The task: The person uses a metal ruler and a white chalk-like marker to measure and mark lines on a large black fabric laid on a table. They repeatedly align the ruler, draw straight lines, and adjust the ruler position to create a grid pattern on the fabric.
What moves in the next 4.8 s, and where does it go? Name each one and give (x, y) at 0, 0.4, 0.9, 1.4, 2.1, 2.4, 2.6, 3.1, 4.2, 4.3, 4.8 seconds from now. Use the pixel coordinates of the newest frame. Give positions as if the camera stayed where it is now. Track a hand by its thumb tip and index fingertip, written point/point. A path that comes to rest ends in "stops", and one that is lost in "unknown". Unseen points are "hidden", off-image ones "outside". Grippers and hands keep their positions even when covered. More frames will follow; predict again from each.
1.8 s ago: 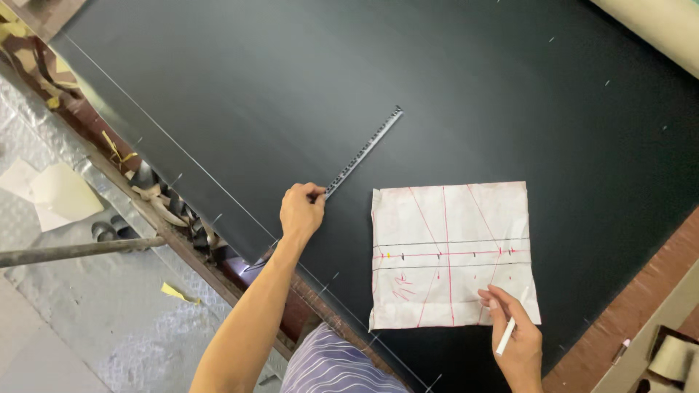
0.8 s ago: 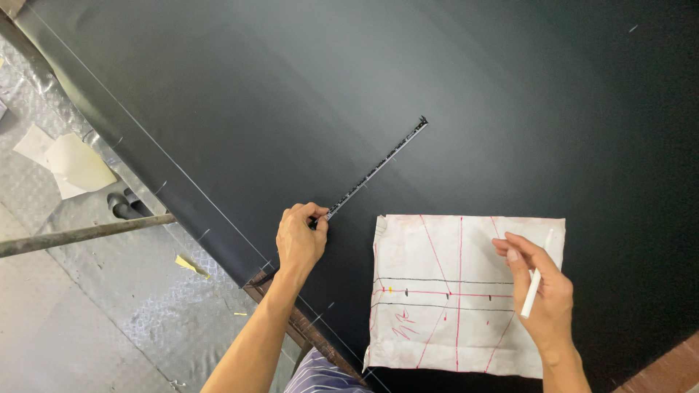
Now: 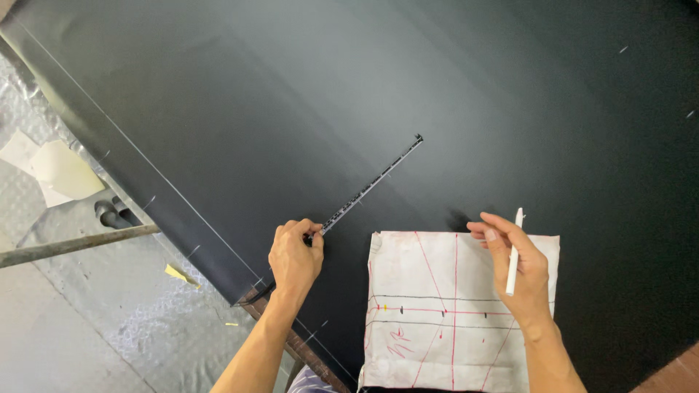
black measuring tape: (367, 189) (360, 184) (358, 186) (357, 182) (360, 178) (361, 177) (360, 175) (360, 174) (351, 162) (355, 166) (584, 360)
white marking pen: (514, 252) (504, 245) (408, 187) (405, 185) (462, 151) (456, 149) (453, 145) (457, 142) (647, 375) outside outside
left hand: (319, 232)/(318, 230) (315, 231)/(312, 229) (312, 233)/(310, 231) (312, 231)/(308, 230) (313, 226)/(310, 226) (313, 225)/(311, 224) (312, 223)/(310, 222) (312, 222)/(310, 220) (316, 216)/(314, 215) (327, 240)/(324, 239) outside
right hand: (490, 235)/(482, 217) (477, 226)/(469, 210) (408, 190)/(382, 160) (403, 191)/(382, 161) (444, 135)/(433, 129) (434, 142)/(426, 134) (430, 138)/(423, 129) (429, 135)/(422, 130) (625, 346)/(613, 324) (663, 366)/(649, 342) (684, 359)/(697, 327)

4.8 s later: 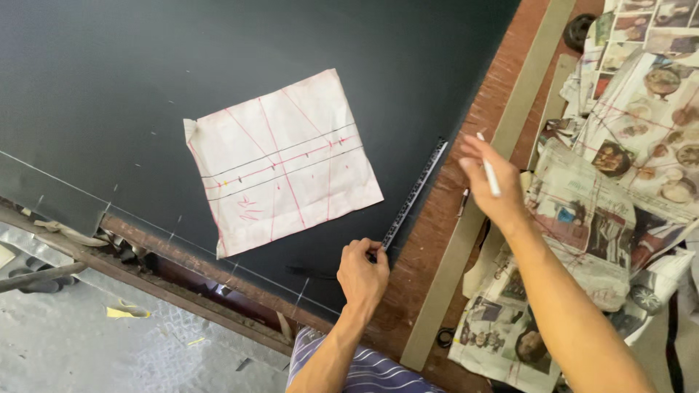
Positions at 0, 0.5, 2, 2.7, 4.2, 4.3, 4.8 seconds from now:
black measuring tape: (413, 196) (427, 198) (424, 198) (426, 200) stops
white marking pen: (488, 166) (464, 158) (492, 155) (495, 155) (496, 147) (494, 148) (490, 137)
left hand: (381, 249)/(379, 250) (396, 253)/(393, 251) (397, 254)/(395, 252) (399, 255)/(398, 252) (402, 255)/(399, 248) stops
right hand: (466, 164)/(468, 138) (440, 174)/(451, 137) (471, 151)/(464, 147) (473, 152)/(469, 148) (473, 150)/(469, 147) (474, 149)/(470, 147) (469, 144)/(467, 142)

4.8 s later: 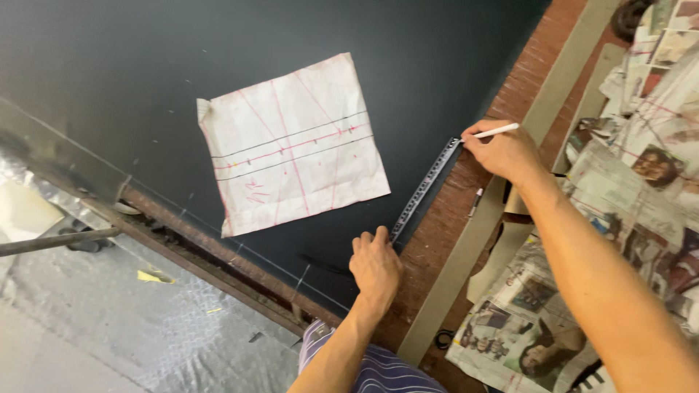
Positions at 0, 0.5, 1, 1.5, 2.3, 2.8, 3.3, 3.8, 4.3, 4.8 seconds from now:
black measuring tape: (422, 192) (428, 184) (484, 297) (404, 330) (308, 261) (281, 257) (225, 180) (222, 84) (169, 157) (182, 162)
white marking pen: (489, 132) (491, 264) (498, 333) (433, 353) (356, 292) (293, 290) (386, 316) (321, 311) (336, 330) (289, 323)
white paper pattern with red lines: (292, 146) (292, 146) (292, 146) (292, 146) (292, 146) (292, 146) (267, 138) (255, 57) (201, 37) (201, 37)
left hand: (388, 246)/(386, 237) (392, 239)/(389, 233) (409, 348)/(406, 342) (342, 367)/(338, 344) (216, 265)/(226, 249) (224, 265)/(230, 261) (196, 219)/(204, 222) (212, 138)/(216, 141) (157, 196)/(164, 199) (162, 200)/(168, 205)
right hand: (465, 138)/(465, 137) (465, 249)/(455, 238) (480, 307)/(474, 302) (413, 321)/(410, 320) (347, 260)/(348, 259) (284, 261)/(284, 262) (389, 291)/(382, 273) (314, 290)/(323, 275) (324, 302)/(334, 296) (285, 301)/(289, 289)

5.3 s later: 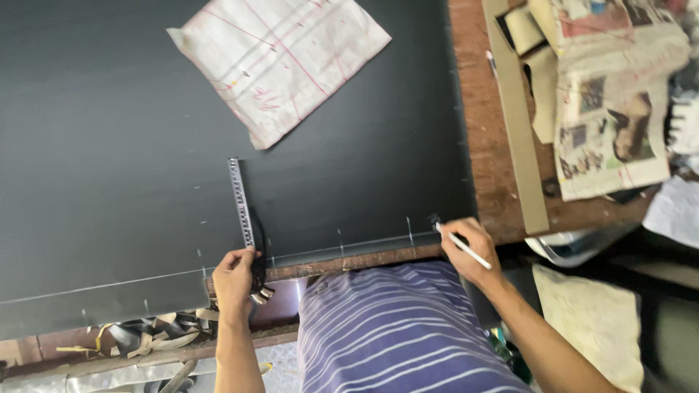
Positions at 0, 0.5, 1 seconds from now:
white marking pen: (464, 247) (479, 229) (417, 243)
right hand: (443, 231)/(443, 224) (455, 221)/(455, 215) (397, 237)/(397, 228)

